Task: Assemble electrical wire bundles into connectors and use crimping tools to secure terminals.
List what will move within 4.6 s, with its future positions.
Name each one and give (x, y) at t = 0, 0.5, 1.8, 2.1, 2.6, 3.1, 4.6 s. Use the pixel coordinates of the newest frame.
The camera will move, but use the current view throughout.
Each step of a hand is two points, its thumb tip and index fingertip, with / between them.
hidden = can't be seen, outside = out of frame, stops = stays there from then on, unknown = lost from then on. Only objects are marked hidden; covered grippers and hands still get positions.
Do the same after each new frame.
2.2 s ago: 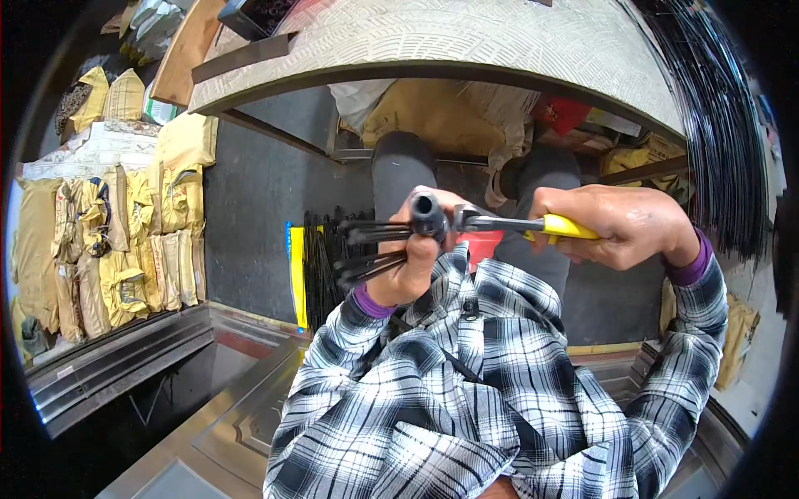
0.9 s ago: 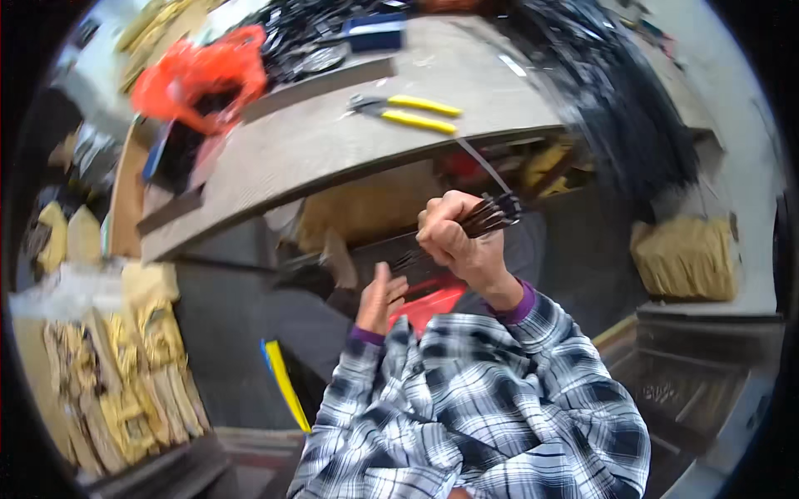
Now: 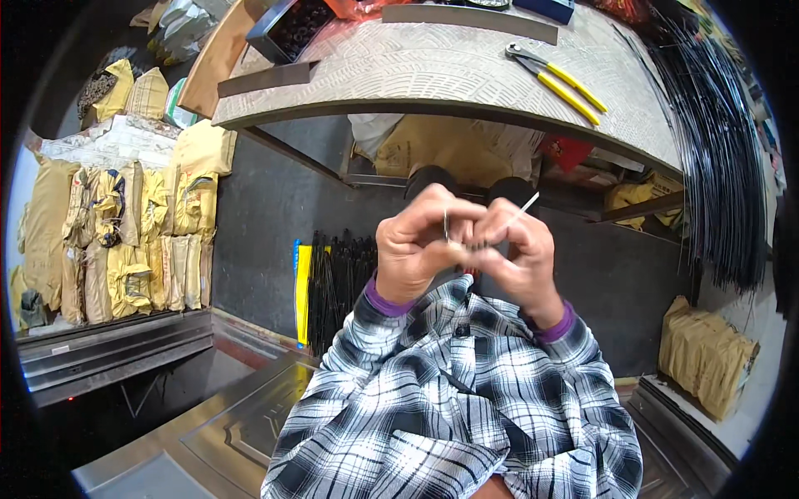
bundle of black ribs threaded on wire: (469, 240) (473, 228) (496, 220) (478, 202) (406, 188) (399, 195) (419, 207)
orange plastic bag: (362, 7) (362, 7) (362, 7) (362, 7) (362, 7) outside outside
left hand: (473, 259)/(473, 215) (477, 251)/(471, 191) (482, 261)/(494, 233) (459, 222)/(457, 185) (416, 194)/(420, 180) (416, 214)/(422, 184) (437, 228)/(442, 196)
right hand: (463, 263)/(488, 250) (482, 251)/(488, 219) (495, 210)/(492, 195) (478, 190)/(502, 173) (348, 49)/(337, 36) (337, 21)/(318, 8) (350, 28)/(350, 23)

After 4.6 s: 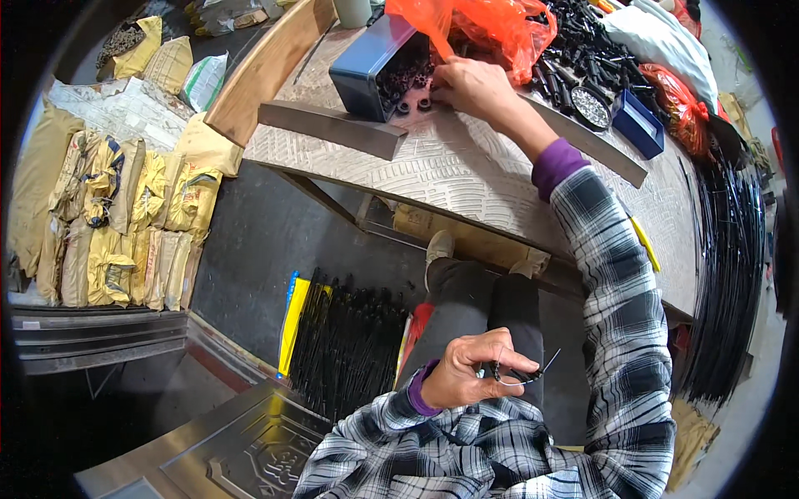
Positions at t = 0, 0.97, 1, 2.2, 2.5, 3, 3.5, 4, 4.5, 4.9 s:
bundle of black ribs threaded on wire: (507, 372) (506, 371) (507, 371) (662, 324) (651, 339) (623, 366) (580, 384) (537, 394) (520, 400) (514, 386)
round black plastic hub: hidden hidden hidden (669, 313) (659, 332) (636, 361) (589, 378) (537, 389) (521, 402) (511, 382)
left hand: (521, 397)/(531, 368) (519, 395)/(527, 368) (519, 394)/(528, 367) (657, 341)/(664, 312) (648, 357)/(656, 320) (628, 382)/(631, 343) (583, 400)/(581, 364) (537, 412)/(545, 381) (517, 418)/(523, 386) (506, 399)/(508, 373)
right hand: (444, 91)/(443, 83) (451, 104)/(447, 91) (454, 105)/(451, 92) (664, 324)/(679, 314) (650, 341)/(669, 336) (636, 368)/(631, 336) (564, 392)/(583, 376) (529, 406)/(548, 383) (521, 412)/(529, 385) (510, 390)/(541, 367)

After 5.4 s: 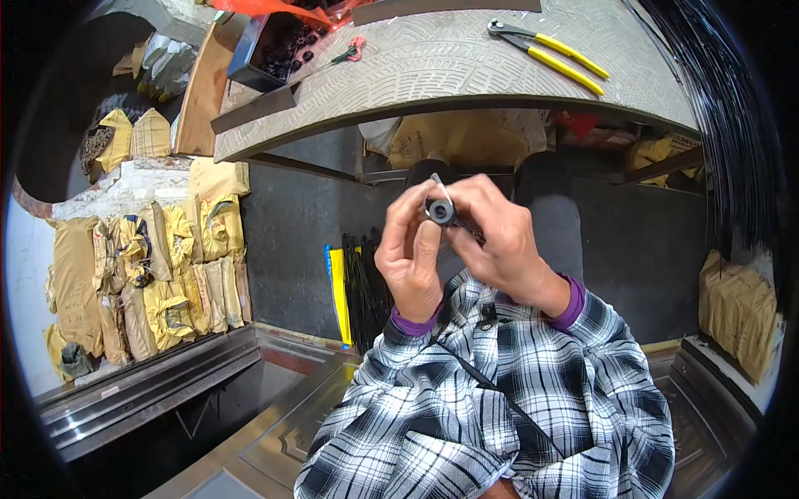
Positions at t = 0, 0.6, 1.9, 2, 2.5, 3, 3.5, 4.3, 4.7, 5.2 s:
yellow-handled pincers: (547, 52) (547, 52) (547, 52) (547, 52) (547, 52) (545, 46) (519, 175) (543, 187) (541, 257) (546, 259)
bundle of black ribs threaded on wire: (449, 220) (434, 232) (424, 254) (427, 254) (454, 257) (446, 249) (456, 255) (457, 239) (458, 275) (470, 273)
round black plastic hub: (439, 211) (427, 227) (419, 248) (420, 249) (449, 251) (442, 241) (456, 245) (454, 230) (460, 272) (468, 271)
left hand: (432, 221)/(421, 189) (440, 230)/(419, 198) (438, 256)/(422, 217) (440, 258)/(424, 219) (483, 271)/(471, 236) (460, 256)/(464, 209) (472, 240)/(465, 217) (473, 234)/(465, 202) (487, 293)/(493, 219) (504, 304)/(495, 238)
right hand: (450, 227)/(445, 197) (442, 232)/(447, 202) (450, 242)/(444, 229) (451, 244)/(447, 231) (470, 243)/(466, 231) (566, 65)/(580, 52) (491, 233)/(479, 213) (539, 175)/(509, 167) (568, 293)/(571, 251) (573, 266)/(556, 241)

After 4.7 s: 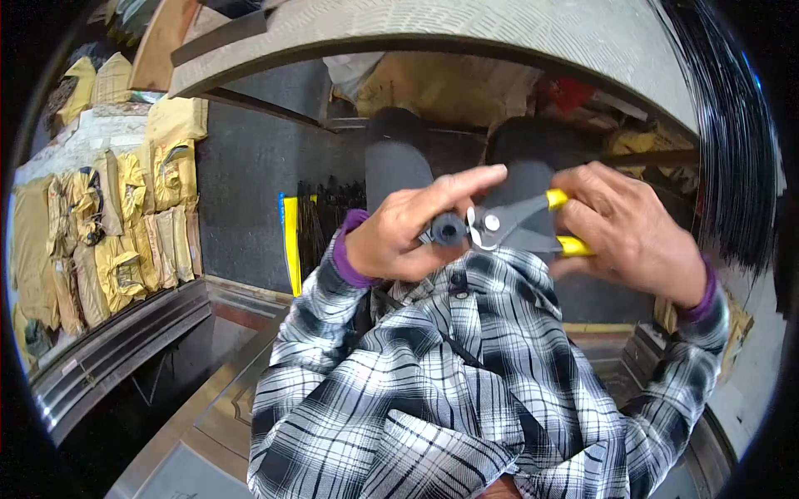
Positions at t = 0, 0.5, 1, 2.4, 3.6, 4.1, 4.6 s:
yellow-handled pincers: (543, 225) (548, 222) (559, 260) (500, 176) outside outside (694, 176)
bundle of black ribs threaded on wire: (444, 233) (461, 232) (465, 250) (435, 177) (399, 138) (454, 156) (505, 210)
round black plastic hub: (447, 230) (458, 230) (463, 247) (433, 170) (399, 132) (455, 150) (505, 202)
left hand: (476, 257)/(494, 172) (496, 273)/(495, 195) (482, 307)/(523, 225) (429, 182)/(461, 132) (379, 131)/(439, 114) (442, 155)/(484, 140) (504, 220)/(522, 188)
right hand: (566, 269)/(574, 224) (565, 240)/(553, 210) (600, 318)/(561, 275) (497, 205)/(512, 188) outside (491, 135)/(496, 120) (532, 203)/(541, 191)

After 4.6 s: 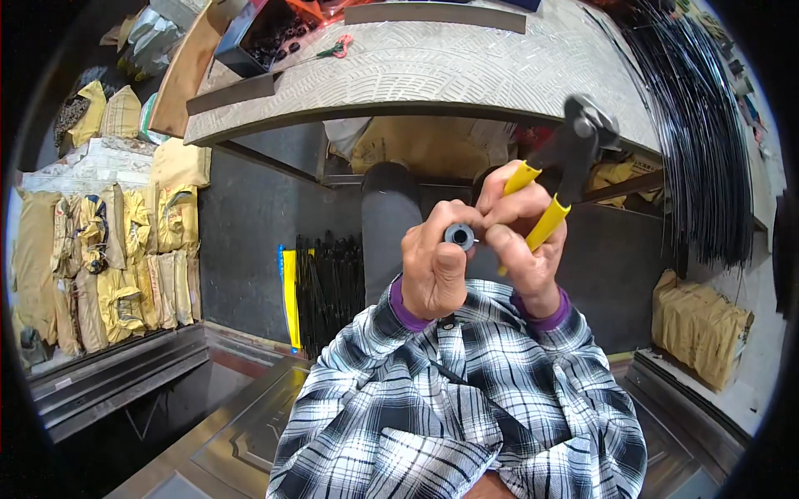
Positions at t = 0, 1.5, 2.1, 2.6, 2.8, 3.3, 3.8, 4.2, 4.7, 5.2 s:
yellow-handled pincers: (552, 181) (501, 207) (485, 195) (482, 190) (471, 204) (501, 234) (471, 205) (475, 220) (528, 76) (518, 60)
bundle of black ribs threaded on wire: (458, 242) (375, 226) (383, 231) (380, 238) (382, 235) (399, 236) (376, 217) (381, 224) (223, 283) hidden
round black plastic hub: (458, 236) (372, 220) (380, 225) (377, 233) (380, 230) (397, 229) (374, 211) (381, 219) (138, 315) hidden
left hand: (452, 246)/(475, 225) (355, 232)/(402, 205) (370, 237)/(408, 205) (371, 248)/(401, 199) (378, 242)/(401, 195) (378, 242)/(431, 218) (374, 226)/(407, 191) (367, 232)/(413, 202) (126, 352)/(136, 279) (291, 232)/(288, 223)
right hand: (485, 236)/(488, 225) (500, 217)/(491, 205) (486, 205)/(451, 167) (497, 203)/(481, 183) (490, 218)/(476, 199) (507, 253)/(500, 235) (487, 227)/(466, 206) (492, 225)/(463, 205) (515, 89)/(521, 71) (521, 79)/(517, 72)

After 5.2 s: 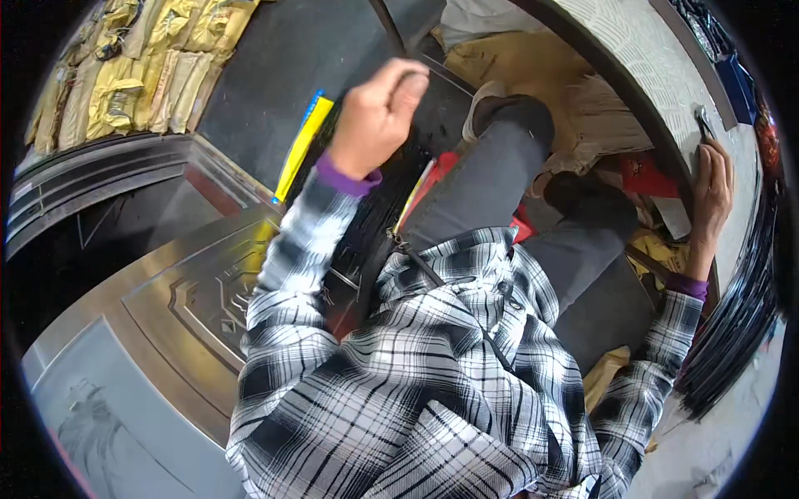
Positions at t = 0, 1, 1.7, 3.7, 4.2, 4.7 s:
yellow-handled pincers: (708, 135) (719, 173) stops
left hand: (421, 83)/(421, 70) (365, 190)/(360, 167) (369, 192)/(318, 182) unknown
right hand: (710, 159)/(710, 149) (697, 133)/(704, 138) (507, 82)/(499, 71) (458, 131)/(465, 133) (446, 143)/(450, 144) (407, 154)/(411, 143)

